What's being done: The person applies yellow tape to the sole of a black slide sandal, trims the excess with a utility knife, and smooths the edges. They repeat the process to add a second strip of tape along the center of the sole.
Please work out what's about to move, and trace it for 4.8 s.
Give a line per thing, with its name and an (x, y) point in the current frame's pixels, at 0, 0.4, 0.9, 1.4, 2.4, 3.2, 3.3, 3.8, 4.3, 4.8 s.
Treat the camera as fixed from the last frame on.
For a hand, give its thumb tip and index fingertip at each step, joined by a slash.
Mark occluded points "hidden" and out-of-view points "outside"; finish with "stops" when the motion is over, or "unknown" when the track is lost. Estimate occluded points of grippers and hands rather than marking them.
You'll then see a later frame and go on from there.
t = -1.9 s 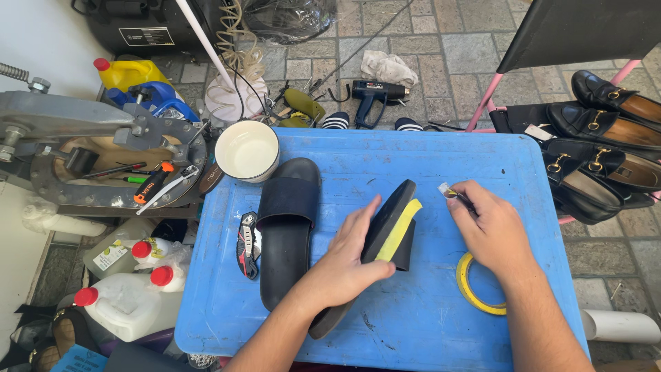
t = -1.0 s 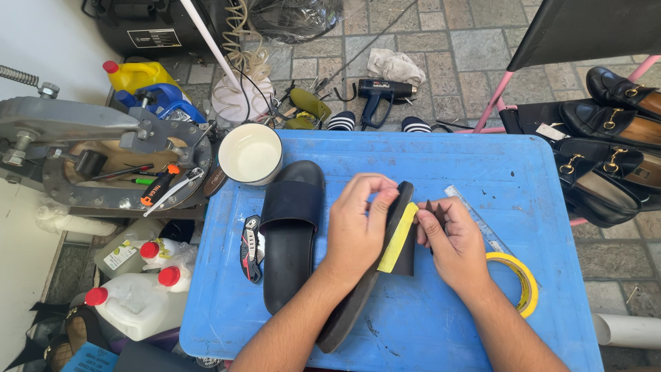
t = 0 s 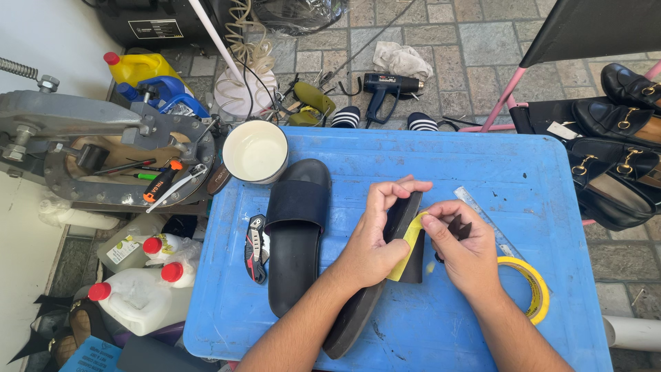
black thread snips: (456, 229) (457, 227) (437, 242) (434, 242) (433, 240) (453, 238) (477, 237) (460, 248) (453, 238) (452, 245)
yellow tape strip: (407, 246) (402, 252) (401, 257) stops
left hand: (402, 241)/(406, 195) (416, 219)/(423, 206) (421, 221)/(424, 216) (425, 222)/(425, 217) (427, 221)/(425, 215) (419, 208)/(419, 209) (411, 200)/(415, 201) stops
right hand: (428, 219)/(426, 215) (461, 235)/(448, 225) (449, 253)/(432, 238) (442, 248)/(429, 237) (437, 247)/(427, 238) (453, 250)/(443, 234) (445, 251)/(446, 237) (421, 247)/(420, 235) (423, 243)/(423, 236) (421, 239)/(416, 230)

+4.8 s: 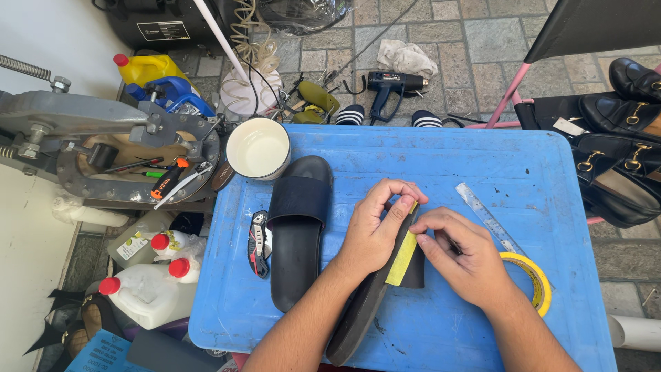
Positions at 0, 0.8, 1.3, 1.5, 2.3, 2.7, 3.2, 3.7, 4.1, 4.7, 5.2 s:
black slide sandal: (376, 281) (377, 282) (373, 282) (372, 282) (371, 283) (370, 285) (373, 283) (379, 284) (380, 285) (380, 278) (382, 264)
black thread snips: (452, 245) (451, 235) (452, 235) (448, 241) (444, 245) (437, 255) (435, 259) (439, 257) (443, 255) (446, 255) (450, 260)
yellow tape strip: (402, 258) (403, 260) (401, 260) (401, 260) (398, 255) (395, 254) (394, 252) (399, 253) (400, 255) (402, 261) (397, 246)
left hand: (411, 198)/(416, 198) (411, 199)/(417, 201) (408, 199)/(414, 200) (409, 199)/(415, 200) (401, 194)/(407, 197) (395, 193)/(401, 195) (390, 193)/(395, 193) (393, 194)/(400, 194) (394, 195)/(399, 195) (374, 202)/(374, 192) (370, 260)/(367, 246)
right hand: (421, 239)/(416, 230) (422, 238)/(417, 234) (424, 240)/(423, 225) (420, 240)/(416, 230) (413, 256)/(418, 223) (404, 283)/(409, 223) (397, 283)/(405, 218) (405, 288)/(409, 222) (408, 284)/(407, 222) (406, 290)/(413, 235) (404, 284)/(412, 242)

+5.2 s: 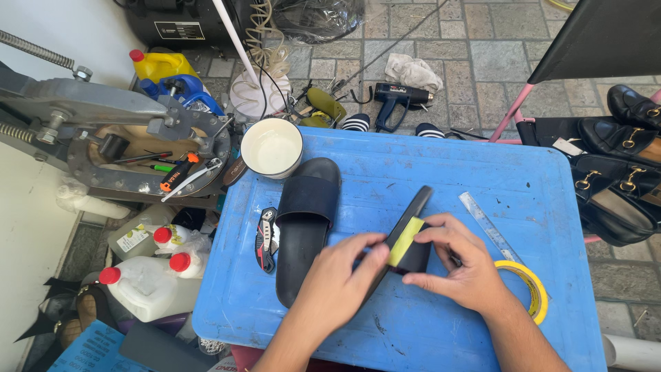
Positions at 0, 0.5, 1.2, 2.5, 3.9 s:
black slide sandal: (390, 258) (407, 223) (359, 257) (395, 234) (393, 237)
yellow tape roll: (514, 295) (514, 295) (514, 295) (514, 295) (466, 296)
black thread snips: (454, 258) (555, 224) (451, 265) (446, 267) (507, 350)
yellow tape strip: (405, 242) (419, 172) (385, 212) (409, 219) (416, 216)
left hand: (378, 255)/(375, 242) (381, 233)/(380, 214) (314, 261)/(313, 246) (361, 259)/(347, 221) (461, 332)/(456, 311)
right hand: (409, 281)/(419, 240) (514, 215)/(522, 199) (413, 278)/(435, 228) (400, 280)/(450, 222) (474, 338)/(475, 322)

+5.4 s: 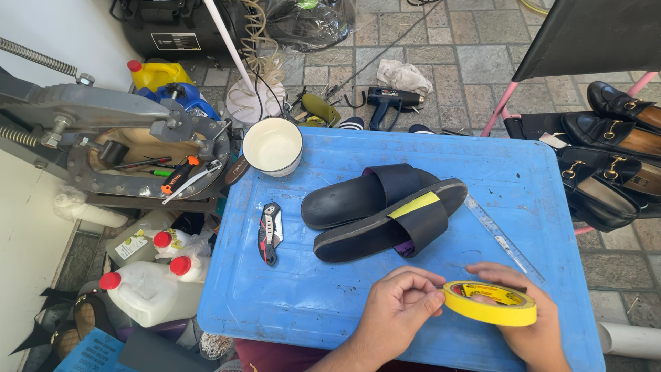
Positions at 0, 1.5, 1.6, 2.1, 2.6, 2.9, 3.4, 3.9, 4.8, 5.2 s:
black slide sandal: (393, 224) (407, 241) (407, 242) stops
yellow tape roll: (490, 302) (507, 256) (508, 257) (508, 254) stops
yellow tape strip: (413, 205) (429, 243) (430, 245) (428, 257) stops
left hand: (438, 296)/(436, 299) (408, 267)/(398, 269) (407, 267)/(397, 269) (406, 272)/(396, 274) (406, 268)/(398, 271) (406, 267)/(399, 270) (408, 268)/(400, 271) (406, 269)/(397, 272) (405, 268)/(398, 271) (406, 270)/(387, 274)
right hand: (477, 301)/(482, 276) (505, 222)/(528, 226) (507, 222)/(530, 228) (510, 223)/(528, 230) (519, 226)/(533, 234) (519, 226)/(532, 235) (520, 225)/(533, 232) (519, 227)/(535, 237) stops

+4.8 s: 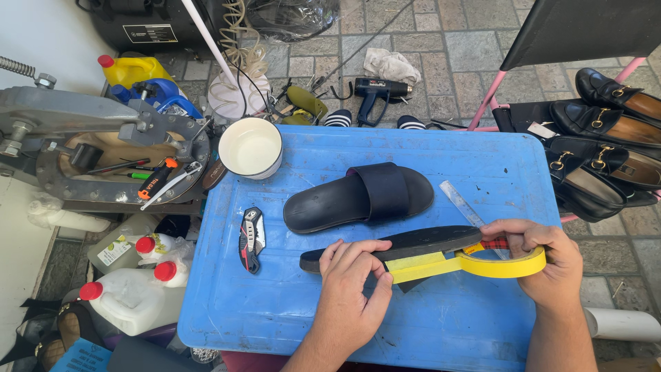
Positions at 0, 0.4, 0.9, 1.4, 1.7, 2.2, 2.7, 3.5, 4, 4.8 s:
yellow tape roll: (500, 256) (498, 254) (495, 253) (497, 247) (504, 251) (505, 257) (504, 255) (500, 242) (513, 245) (509, 246)
yellow tape strip: (415, 260) (415, 259) (416, 257) (422, 242) (425, 239) (425, 241) hidden hidden hidden hidden
yellow tape strip: (423, 271) (424, 269) (424, 266) (428, 251) (430, 248) (431, 250) (444, 246) (415, 247) stops
left hand: (387, 278)/(380, 282) (389, 280)/(369, 286) (431, 273)/(403, 238) (447, 261)/(437, 222) (450, 255)/(432, 223) (450, 259)/(431, 222) (446, 257)/(485, 232) (470, 250)/(479, 240) stops
right hand: (511, 233)/(523, 242) (506, 233)/(520, 241) (500, 236)/(519, 242) (499, 232)/(519, 237) (515, 229)/(533, 243) (525, 234)/(539, 252) (518, 232)/(534, 249) (530, 270)/(558, 257) (489, 286)/(489, 271) (462, 265)/(453, 254)

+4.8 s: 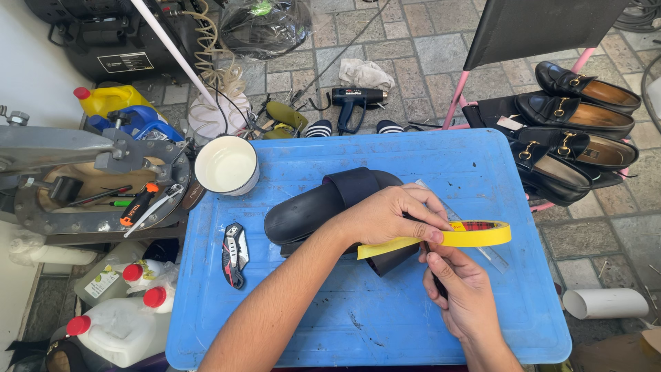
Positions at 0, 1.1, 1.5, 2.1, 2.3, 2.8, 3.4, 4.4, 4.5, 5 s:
black slide sandal: (370, 246) (368, 244) (366, 245) (371, 238) (369, 238) (375, 223) (390, 235) (392, 234) stops
yellow tape roll: (471, 234) (471, 230) (470, 230) (457, 176) (439, 163) (310, 286) (314, 274) stops
black thread snips: (439, 279) (438, 279) (437, 278) (451, 259) (441, 250) (451, 227) (467, 259) (469, 258) stops
yellow tape strip: hidden hidden hidden (384, 237) (384, 239) (399, 218) (412, 250) (416, 248) stops
yellow tape strip: (389, 246) (389, 245) (389, 245) (390, 247) (389, 249) (404, 229) (416, 259) (418, 258) stops
left hand: (436, 244)/(448, 232) (436, 237)/(448, 228) (437, 239)/(449, 228) (413, 193)/(429, 186) (400, 183)/(412, 175) (322, 326)/(319, 312) (409, 281)/(393, 251) (383, 261)/(398, 258) (394, 263)/(398, 254) (391, 260)/(400, 253)
right hand: (435, 257)/(426, 247) (435, 255)/(426, 245) (432, 253)/(425, 246) (417, 261)/(425, 241) (408, 248)/(413, 241) (424, 222)/(429, 224) (440, 257)/(445, 251) (439, 253)/(443, 248) (440, 251)/(444, 246) (448, 248)/(443, 247)

